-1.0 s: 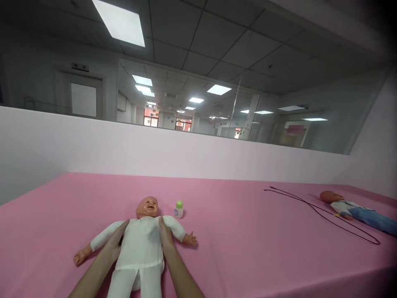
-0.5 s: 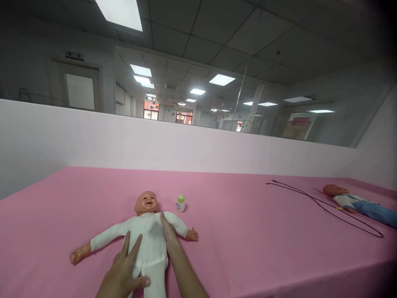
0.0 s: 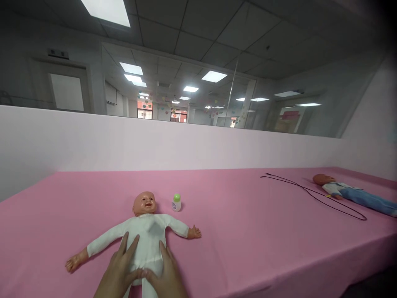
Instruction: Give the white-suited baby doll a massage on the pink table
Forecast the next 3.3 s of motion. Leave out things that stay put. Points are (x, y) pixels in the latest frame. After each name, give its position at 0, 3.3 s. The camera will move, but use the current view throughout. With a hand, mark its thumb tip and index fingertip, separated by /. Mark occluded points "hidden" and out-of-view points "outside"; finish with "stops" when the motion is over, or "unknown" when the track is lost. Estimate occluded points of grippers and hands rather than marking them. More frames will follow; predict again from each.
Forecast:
white-suited baby doll: (145, 242) (150, 210)
left hand: (144, 265)/(139, 237) (120, 174)/(141, 166)
right hand: (146, 277)/(158, 242) (112, 206)/(132, 177)

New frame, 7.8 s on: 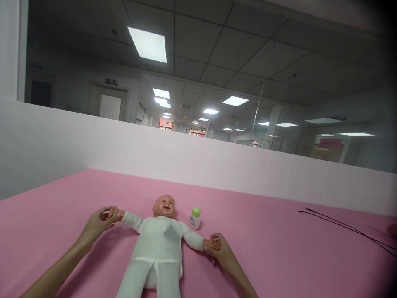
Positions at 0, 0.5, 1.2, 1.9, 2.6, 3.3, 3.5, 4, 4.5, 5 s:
left hand: (121, 213)/(119, 211) (146, 226)/(153, 221) (135, 215)/(131, 212) (135, 216)/(136, 216) (138, 220)/(142, 217) (136, 228)/(150, 224) (139, 222)/(144, 217) (139, 223)/(142, 218) (137, 216)/(138, 215) (135, 233)/(150, 226)
right hand: (204, 245)/(210, 239) (181, 231)/(180, 224) (190, 225)/(195, 222) (187, 226)/(189, 225) (184, 234)/(182, 225) (185, 244)/(175, 230) (180, 237)/(179, 226) (182, 239)/(178, 227) (186, 226)/(187, 227) (185, 245)/(175, 231)

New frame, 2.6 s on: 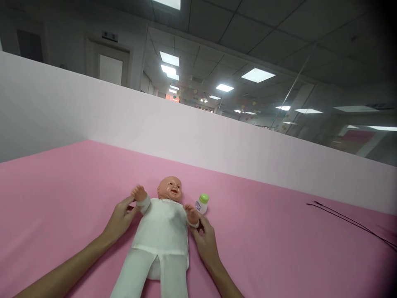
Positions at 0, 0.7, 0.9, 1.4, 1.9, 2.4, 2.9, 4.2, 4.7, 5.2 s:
left hand: (140, 204)/(145, 200) (138, 212)/(154, 210) (141, 206)/(147, 200) (141, 206)/(145, 201) (140, 199)/(141, 197) (137, 217)/(153, 211) (134, 193)/(110, 180) (203, 187)/(205, 197) (190, 198)/(213, 202) unknown
right hand: (191, 223)/(189, 212) (192, 233)/(182, 218) (187, 226)/(186, 213) (189, 228)/(185, 215) (195, 215)/(194, 214) (192, 233)/(181, 218) (212, 209)/(214, 206) (209, 211)/(208, 197) (185, 213)/(190, 189) (159, 225)/(167, 194)

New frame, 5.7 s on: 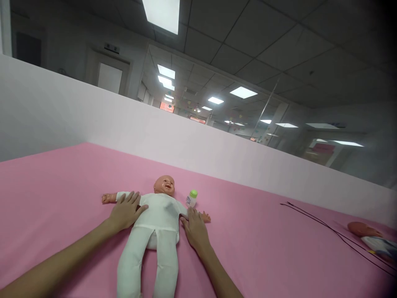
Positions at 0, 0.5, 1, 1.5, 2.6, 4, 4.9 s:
white-suited baby doll: (158, 220) (158, 219) (157, 219) (157, 219) (153, 226) (155, 228) (155, 232)
left hand: (147, 207)/(143, 200) (139, 204)/(138, 196) unknown
right hand: (182, 217)/(185, 208) (187, 215)/(185, 209) (198, 218)/(205, 221) (189, 234)/(189, 228) (186, 226)/(176, 220) (179, 215)/(180, 210) (182, 227)/(182, 220)

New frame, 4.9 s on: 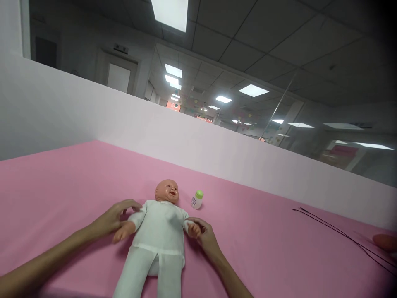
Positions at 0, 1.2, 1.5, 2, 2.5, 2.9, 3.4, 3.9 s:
white-suited baby doll: (160, 232) (160, 233) (163, 224) stops
left hand: (131, 219)/(139, 210) (146, 211)/(153, 209) (147, 205)/(155, 203) (147, 206)/(157, 201) (147, 204)/(155, 201) (172, 193)/(177, 192) (186, 182)/(194, 192) unknown
right hand: (188, 229)/(187, 221) (190, 225)/(186, 223) (191, 217)/(188, 215) (195, 192)/(198, 186) (196, 196)/(197, 191) (199, 197)/(195, 191) (201, 200)/(195, 192) (177, 206)/(180, 191)

